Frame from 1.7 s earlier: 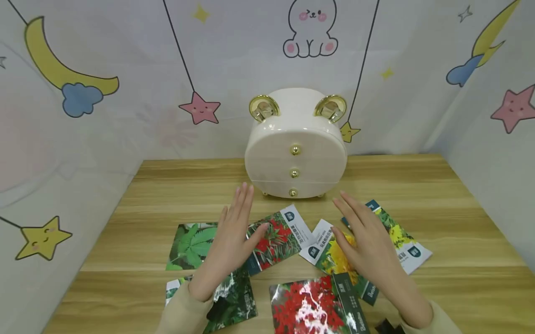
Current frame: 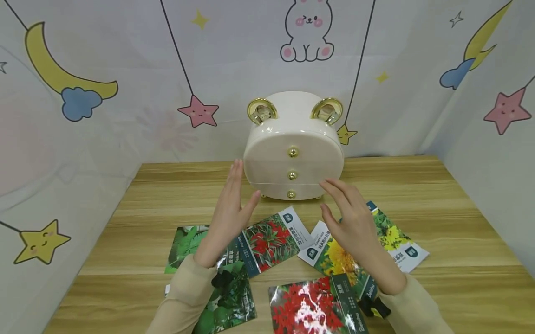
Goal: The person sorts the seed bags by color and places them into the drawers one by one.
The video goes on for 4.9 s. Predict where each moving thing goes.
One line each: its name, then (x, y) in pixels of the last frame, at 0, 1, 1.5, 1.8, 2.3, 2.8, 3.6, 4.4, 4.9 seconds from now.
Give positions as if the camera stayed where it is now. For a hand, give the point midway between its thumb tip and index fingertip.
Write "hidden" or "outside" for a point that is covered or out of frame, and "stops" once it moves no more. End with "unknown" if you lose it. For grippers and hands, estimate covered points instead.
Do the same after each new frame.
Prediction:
left hand: (247, 176) (247, 167) (248, 165) (248, 162) (248, 156) (250, 153) stops
right hand: (315, 193) (306, 184) (304, 175) (302, 168) (297, 160) (292, 156) stops

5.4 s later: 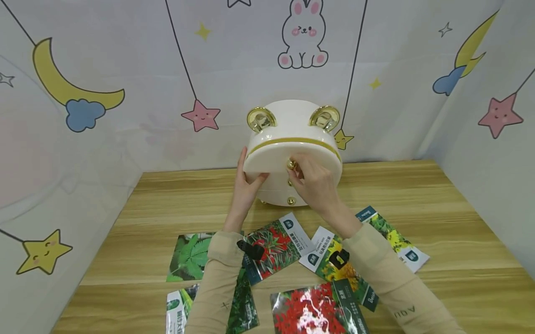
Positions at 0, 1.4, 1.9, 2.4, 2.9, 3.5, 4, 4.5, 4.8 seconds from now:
white top drawer with gold knob: (290, 161) (291, 172) (291, 176) (292, 180) (292, 183) stops
left hand: (252, 159) (249, 159) (249, 161) (249, 162) (248, 162) (248, 161) (248, 162) (248, 163) (239, 170)
right hand: (286, 164) (287, 183) (287, 189) (288, 195) (287, 201) (287, 208) (286, 209) (285, 212) (288, 214)

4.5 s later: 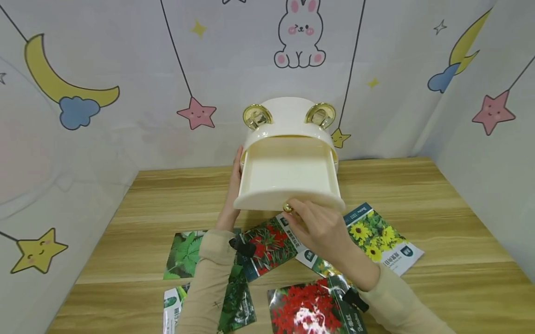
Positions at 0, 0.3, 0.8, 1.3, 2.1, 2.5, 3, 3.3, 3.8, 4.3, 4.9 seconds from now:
left hand: (244, 161) (235, 168) (222, 189) (222, 222) (254, 260) (257, 260) (255, 261) (253, 257) (248, 257) (247, 255) (248, 251)
right hand: (281, 209) (284, 211) (292, 226) (294, 235) (294, 244) (292, 241) (289, 243) (289, 243) (293, 238) (295, 237) (298, 235)

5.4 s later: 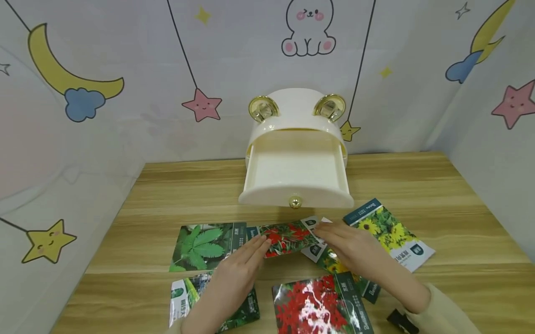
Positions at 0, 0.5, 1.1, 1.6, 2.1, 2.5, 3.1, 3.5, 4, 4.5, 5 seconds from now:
seed bag with red flowers and narrow green leaves: (286, 238) (299, 245) (321, 254) (320, 229) (300, 180) (295, 163) (295, 160) (295, 158) (295, 159) (295, 163) (295, 163)
left hand: (260, 251) (270, 255) (286, 280) (279, 241) (262, 194) (263, 176) (267, 167) (266, 166) (265, 171) (266, 171) (263, 165)
right hand: (313, 237) (334, 249) (367, 278) (373, 246) (340, 193) (330, 172) (326, 172) stops

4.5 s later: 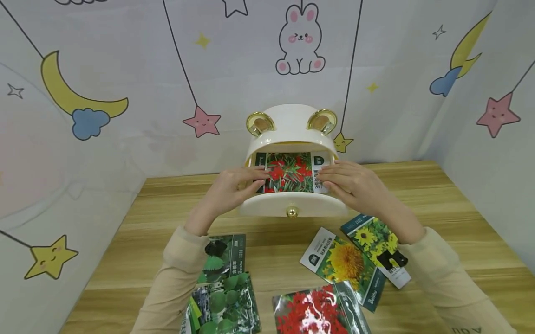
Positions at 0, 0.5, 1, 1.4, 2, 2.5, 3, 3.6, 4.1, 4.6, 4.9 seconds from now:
left hand: (263, 180) (260, 175) (262, 180) (259, 190) (262, 209) (267, 232) (288, 273) (292, 310) (294, 321) (301, 326) (301, 327)
right hand: (316, 182) (316, 181) (319, 183) (318, 188) (318, 213) (323, 234) (325, 270) (330, 313) (337, 327) (331, 333) (330, 330)

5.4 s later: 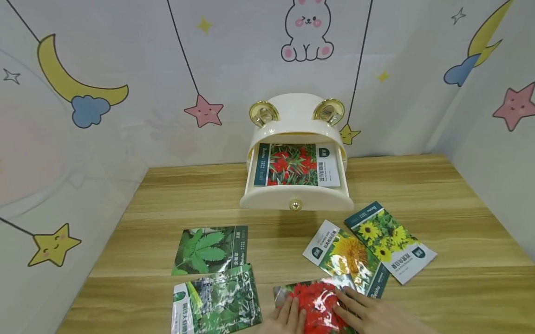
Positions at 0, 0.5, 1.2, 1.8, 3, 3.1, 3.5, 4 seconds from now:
seed bag with dense red blossoms: (319, 309) (318, 305) (316, 300) (317, 283) (316, 253) (316, 250) (315, 217) (306, 185)
left hand: (303, 318) (307, 325) (303, 316) (295, 287) (282, 270) (281, 268) (277, 224) (270, 192)
right hand: (333, 326) (334, 331) (332, 328) (337, 313) (353, 294) (359, 276) (369, 231) (347, 188)

